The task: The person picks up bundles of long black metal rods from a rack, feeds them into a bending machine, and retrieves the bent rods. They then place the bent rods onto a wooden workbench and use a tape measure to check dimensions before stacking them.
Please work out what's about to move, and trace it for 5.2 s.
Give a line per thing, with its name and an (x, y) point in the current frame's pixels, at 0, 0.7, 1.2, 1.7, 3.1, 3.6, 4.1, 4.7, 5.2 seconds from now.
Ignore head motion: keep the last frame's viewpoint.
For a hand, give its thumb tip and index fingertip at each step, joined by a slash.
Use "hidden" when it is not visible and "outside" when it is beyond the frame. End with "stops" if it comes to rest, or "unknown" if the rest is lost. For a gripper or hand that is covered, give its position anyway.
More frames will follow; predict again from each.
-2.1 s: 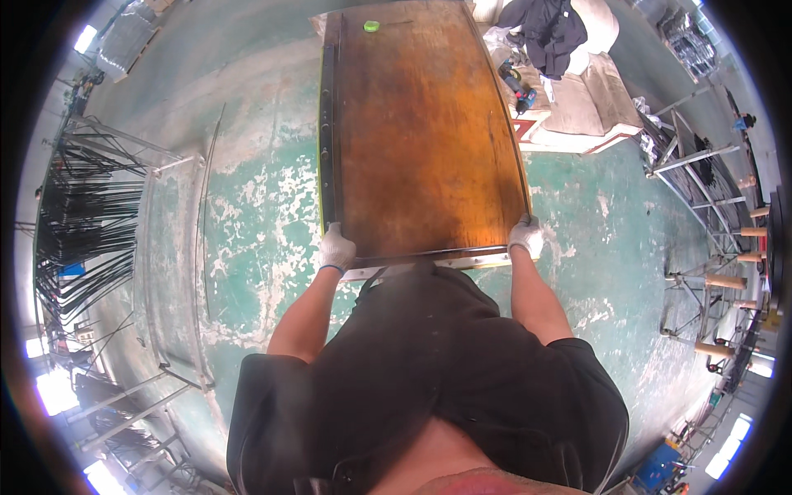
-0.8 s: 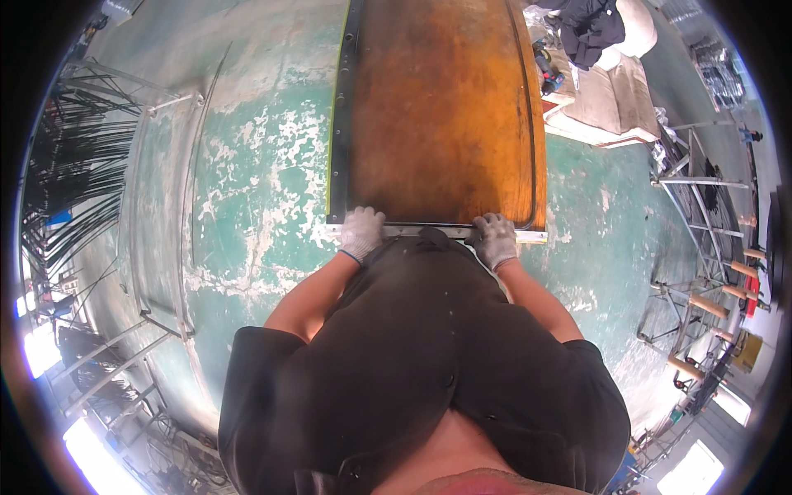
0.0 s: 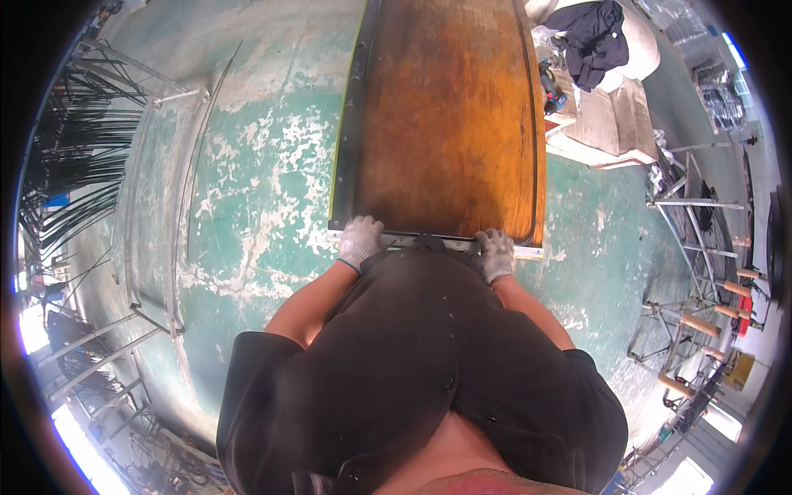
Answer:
U-shaped black metal rod: (433, 235) (434, 235) (433, 235) (439, 235) (367, 401) outside (413, 471) (402, 485) (385, 486)
left hand: (382, 243)/(378, 231) (380, 242)/(379, 230) (382, 242)/(378, 232) (368, 228)/(369, 219) outside/(198, 468) outside outside (469, 491)/(466, 487) (482, 482)/(486, 475)
right hand: (474, 253)/(477, 237) (472, 251)/(478, 237) (473, 249)/(477, 237) (526, 217)/(536, 204) (352, 378)/(350, 370) (295, 366)/(281, 347) (256, 475)/(227, 455) (346, 492)/(345, 488) outside/(358, 494)

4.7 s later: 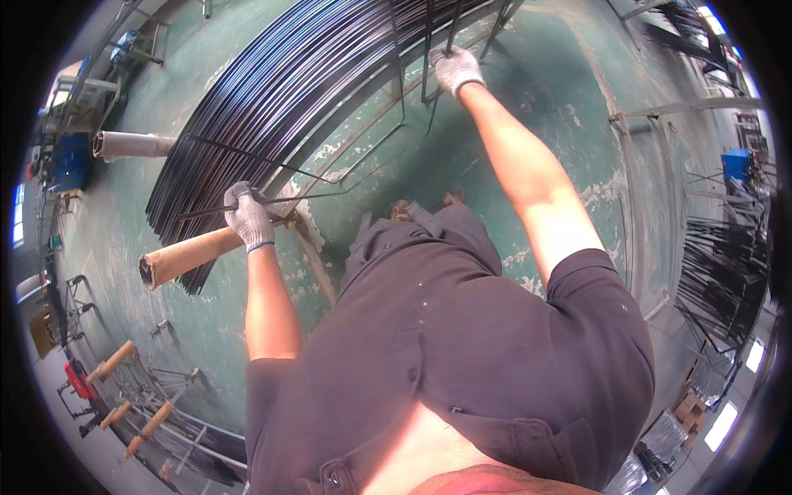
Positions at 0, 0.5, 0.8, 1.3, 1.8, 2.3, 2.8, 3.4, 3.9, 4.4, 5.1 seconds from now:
U-shaped black metal rod: (375, 163) (385, 121) (400, 98) (400, 98) (400, 98) (400, 98) hidden hidden hidden hidden hidden
U-shaped black metal rod: hidden (463, 55) (463, 55) (460, 59) (443, 98) (461, 194) (520, 322) (512, 423) (498, 415) (455, 370) (464, 378)
left hand: (239, 183)/(248, 184) (219, 178)/(222, 188) (269, 189)/(275, 196) (339, 141)/(336, 142) (392, 131)/(388, 123) (492, 179)/(486, 181) (630, 382)/(620, 351) (626, 473)/(616, 471) (597, 483)/(590, 482) (540, 409)/(545, 409) (511, 387)/(511, 388)
right hand: (427, 53)/(428, 57) (384, 40)/(393, 40) (414, 22)/(425, 20) (433, 2)/(438, 8) (597, 53)/(598, 56) unknown

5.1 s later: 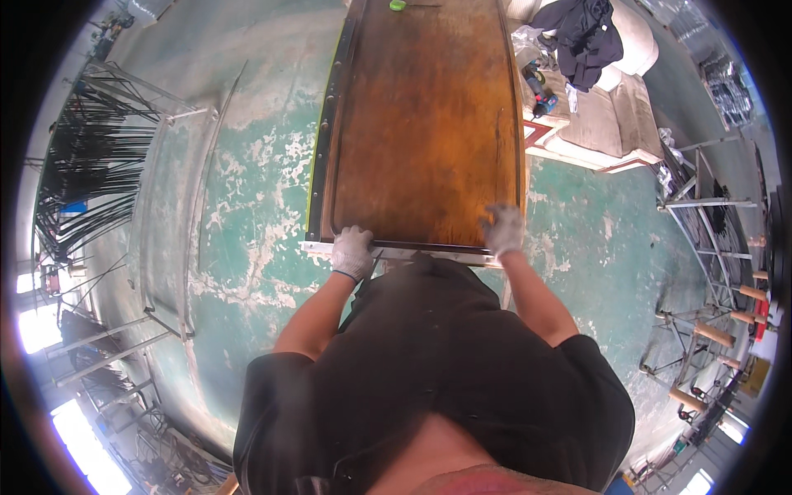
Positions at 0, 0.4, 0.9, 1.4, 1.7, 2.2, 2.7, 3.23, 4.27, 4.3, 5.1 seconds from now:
U-shaped black metal rod: (423, 245) (417, 245) (415, 244) (420, 244) (425, 247) (367, 297) (386, 251) (422, 233) (420, 244) stops
left hand: (368, 246)/(369, 240) (364, 240)/(364, 240) (356, 240)/(357, 239) (362, 244)/(360, 239) (401, 221)/(399, 220) (326, 108)/(353, 71) (291, 163)/(299, 150) (349, 227)/(350, 216) (357, 244)/(358, 237) (356, 243)/(357, 236) (365, 246)/(361, 239)
right hand: (484, 219)/(488, 210) (467, 250)/(469, 250) (479, 246)/(482, 242) (512, 243)/(518, 238) (523, 238)/(524, 235) (402, 192)/(417, 177) (497, 189)/(492, 192) (515, 208)/(523, 199) (508, 246)/(518, 241) stops

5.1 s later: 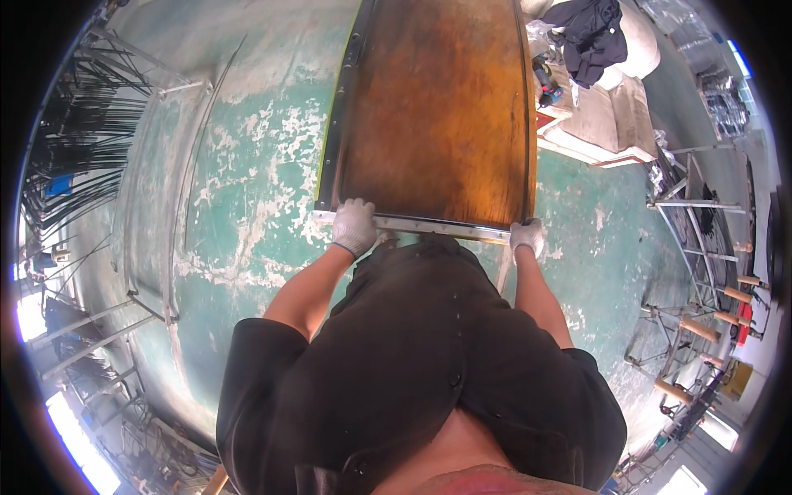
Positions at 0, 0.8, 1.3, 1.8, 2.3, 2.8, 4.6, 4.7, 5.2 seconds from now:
U-shaped black metal rod: (431, 222) (428, 219) (434, 221) (396, 240) (380, 269) (321, 310) (381, 420) (372, 415) (372, 415)
left hand: (372, 221)/(368, 214) (367, 221)/(363, 213) (369, 216)/(364, 211) (329, 256)/(326, 253) (289, 368)/(282, 369) outside/(293, 491) (470, 471)/(471, 469) (475, 457)/(477, 454) (429, 469)/(429, 472)
right hand: (516, 226)/(527, 221) (518, 216)/(526, 212) (537, 205)/(531, 215) (553, 117)/(547, 124) (344, 306)/(361, 298) (267, 426)/(272, 392) outside outside outside

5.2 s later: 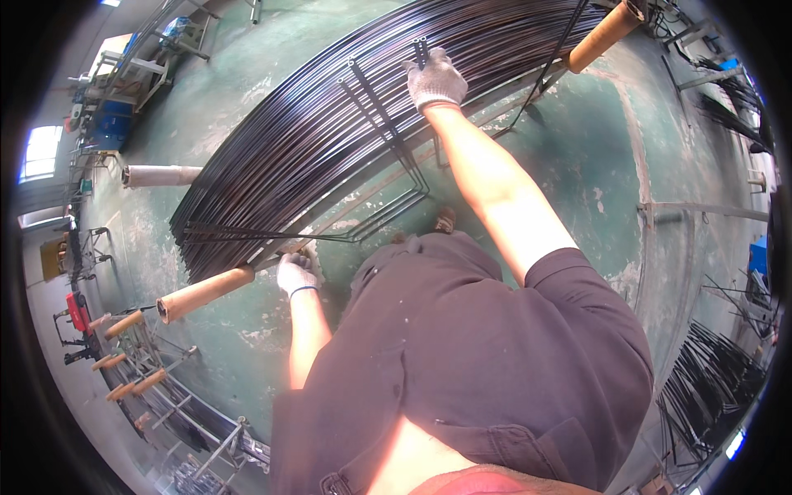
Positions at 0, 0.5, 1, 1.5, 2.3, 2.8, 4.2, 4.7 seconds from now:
U-shaped black metal rod: (479, 146) (480, 151) (444, 163) (460, 235) (425, 384) (444, 429) (472, 399) (418, 375)
left hand: (293, 252)/(291, 257) (315, 236)/(313, 236) (393, 209)/(394, 197) (480, 320)/(492, 306) outside outside outside (479, 483)/(486, 482)
right hand: (412, 64)/(437, 59) (453, 96)/(458, 97) (640, 260)/(629, 254) outside outside outside (426, 493)/(427, 488) (367, 477)/(365, 470)

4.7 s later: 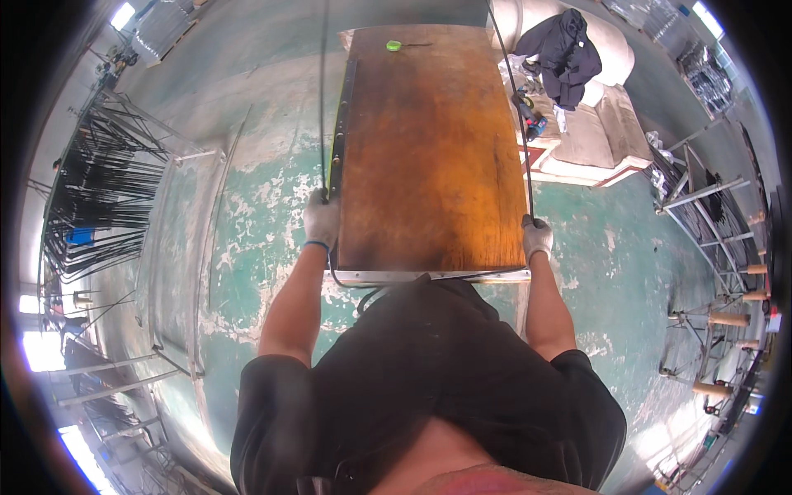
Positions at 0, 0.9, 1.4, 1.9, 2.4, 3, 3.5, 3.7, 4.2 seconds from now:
U-shaped black metal rod: (431, 280) (430, 264) (429, 267) (425, 268) (424, 268) (442, 265) (395, 293) (375, 294) (427, 256)
left hand: (333, 200)/(324, 190) (372, 267)/(371, 264) (369, 274)/(368, 267) (370, 275)/(368, 268) (369, 277)/(369, 268) (417, 236)/(415, 239) (409, 119)/(429, 103) (306, 150)/(334, 100) (337, 227)/(336, 216)
right hand: (523, 214)/(524, 222) (518, 237)/(522, 224) (510, 263)/(523, 251) (487, 269)/(496, 253) (467, 280)/(470, 267) (527, 241)/(527, 235) (424, 212)/(434, 202) (419, 219)/(416, 227) (527, 205)/(529, 210)

